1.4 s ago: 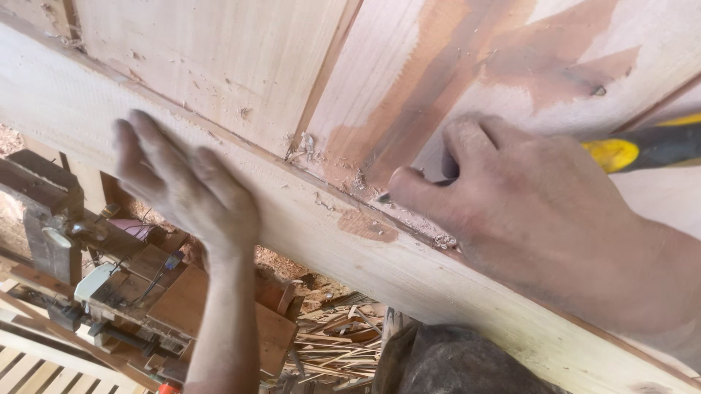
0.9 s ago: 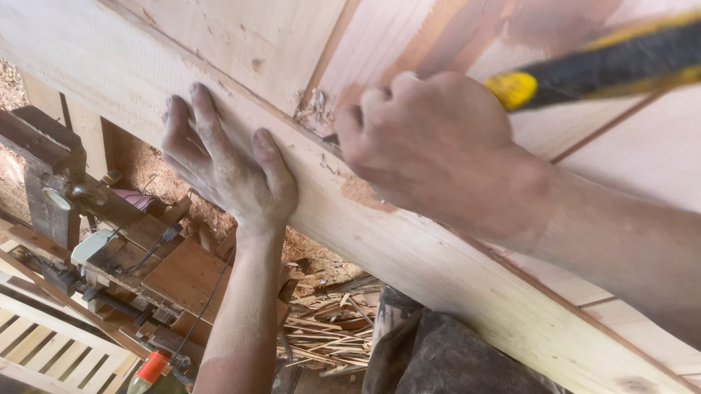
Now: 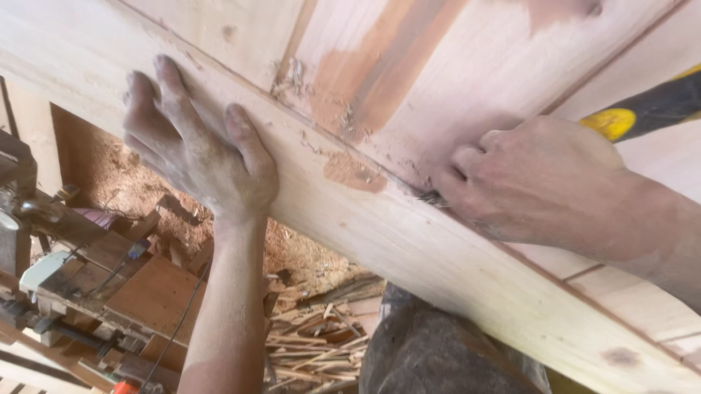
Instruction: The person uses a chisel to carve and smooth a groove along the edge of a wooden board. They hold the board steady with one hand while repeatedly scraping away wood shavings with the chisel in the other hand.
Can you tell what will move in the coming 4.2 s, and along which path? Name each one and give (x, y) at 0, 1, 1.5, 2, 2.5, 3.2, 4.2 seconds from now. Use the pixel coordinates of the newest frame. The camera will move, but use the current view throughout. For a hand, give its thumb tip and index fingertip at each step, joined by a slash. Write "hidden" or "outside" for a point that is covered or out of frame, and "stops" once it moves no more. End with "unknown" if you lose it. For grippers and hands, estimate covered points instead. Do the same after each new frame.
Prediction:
chisel with black and yellow handle: (602, 126) (610, 153) (536, 121) (631, 171) (504, 76) (613, 148) outside
left hand: (220, 117)/(156, 71) (220, 120)/(156, 76) (216, 112)/(149, 66) (222, 112)/(158, 69) (218, 116)/(156, 73) (232, 115)/(168, 77) (229, 103)/(168, 57)
right hand: (490, 186)/(482, 160) (494, 205)/(482, 178) (413, 152)/(439, 151) (513, 208)/(514, 189) (373, 119)/(388, 117) (472, 183)/(468, 159) (542, 265)/(550, 248)

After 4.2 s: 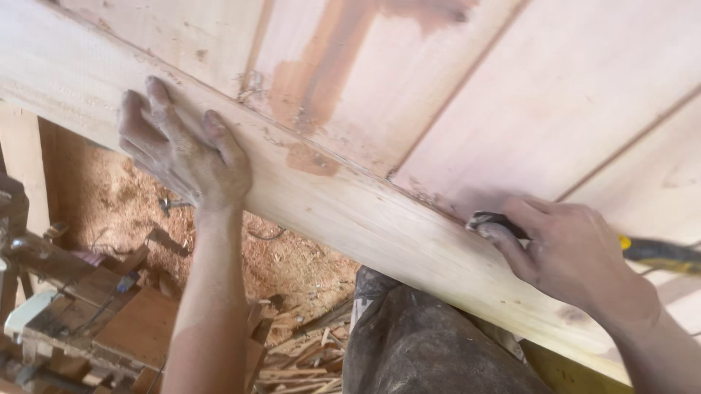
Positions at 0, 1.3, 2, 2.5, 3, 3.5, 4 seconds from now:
chisel with black and yellow handle: (622, 244) outside (583, 338) (592, 162) (486, 116) (524, 122) (565, 149)
left hand: (206, 117)/(153, 81) (508, 257)/(508, 240) (439, 288)/(449, 296) (302, 155)/(265, 133) (302, 155)/(271, 130) (304, 142)/(269, 119) (287, 150)/(260, 121)
right hand: (491, 237)/(498, 222) (586, 358)/(559, 321) (572, 339)/(528, 316) (466, 213)/(469, 191) (379, 157)/(380, 157) (416, 177)/(415, 171) (456, 195)/(445, 183)

